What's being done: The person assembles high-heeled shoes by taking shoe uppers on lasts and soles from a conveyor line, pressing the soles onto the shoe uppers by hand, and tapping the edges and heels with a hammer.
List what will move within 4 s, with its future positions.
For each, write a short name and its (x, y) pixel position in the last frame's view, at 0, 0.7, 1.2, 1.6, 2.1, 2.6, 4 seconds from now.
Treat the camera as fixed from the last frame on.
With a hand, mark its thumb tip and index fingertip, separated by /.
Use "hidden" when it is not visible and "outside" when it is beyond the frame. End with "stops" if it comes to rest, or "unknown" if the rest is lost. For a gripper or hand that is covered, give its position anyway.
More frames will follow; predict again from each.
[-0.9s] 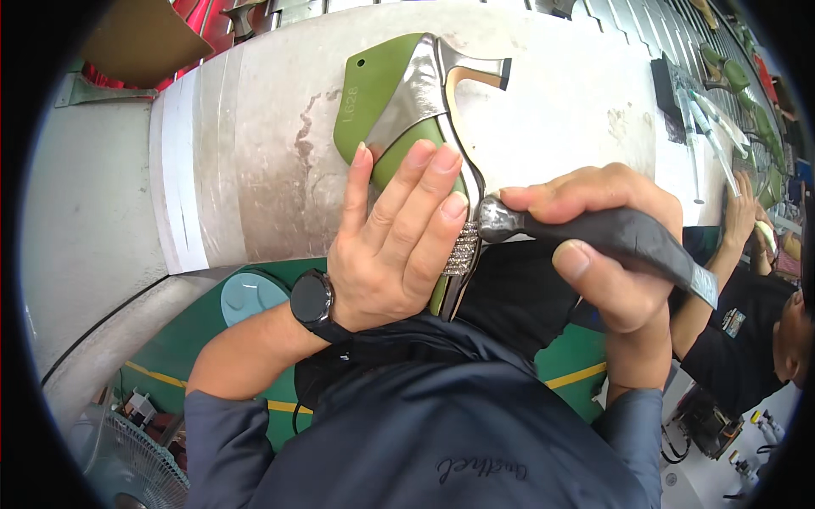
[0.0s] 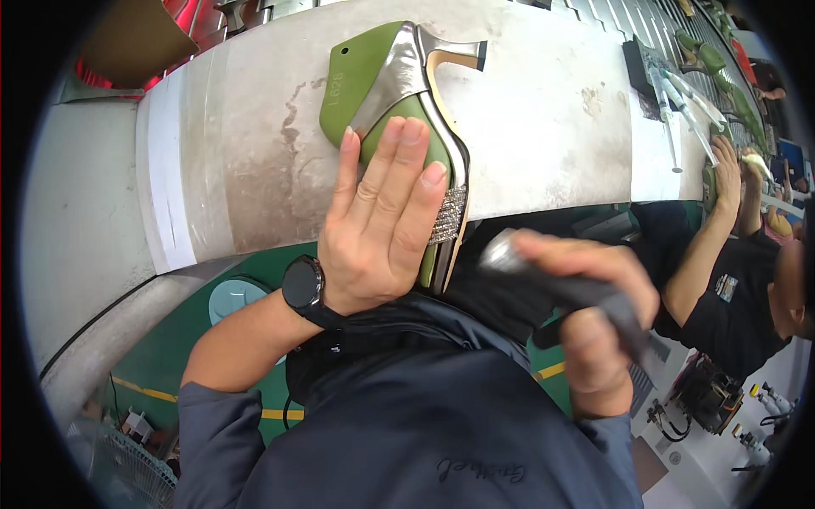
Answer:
silver high-heeled shoe on green last: (405, 127) (401, 108) (403, 109) (401, 125) (408, 114) (400, 119) (378, 118)
black shoemaker's hammer: (573, 293) (579, 200) (569, 223) (571, 147) (554, 45) (523, 33) (619, 129)
left hand: (460, 233)/(439, 162) (433, 193)/(445, 149) (435, 199)/(437, 151) (443, 224)/(443, 172) (410, 215)/(443, 153) (424, 197)/(412, 20) (401, 207)/(420, 96)
right hand: (571, 326)/(556, 248) (543, 195)/(531, 161) (526, 236)/(534, 190) (538, 167)/(531, 131) (571, 7)/(536, 5) outside/(500, 16) (649, 77)/(589, 74)

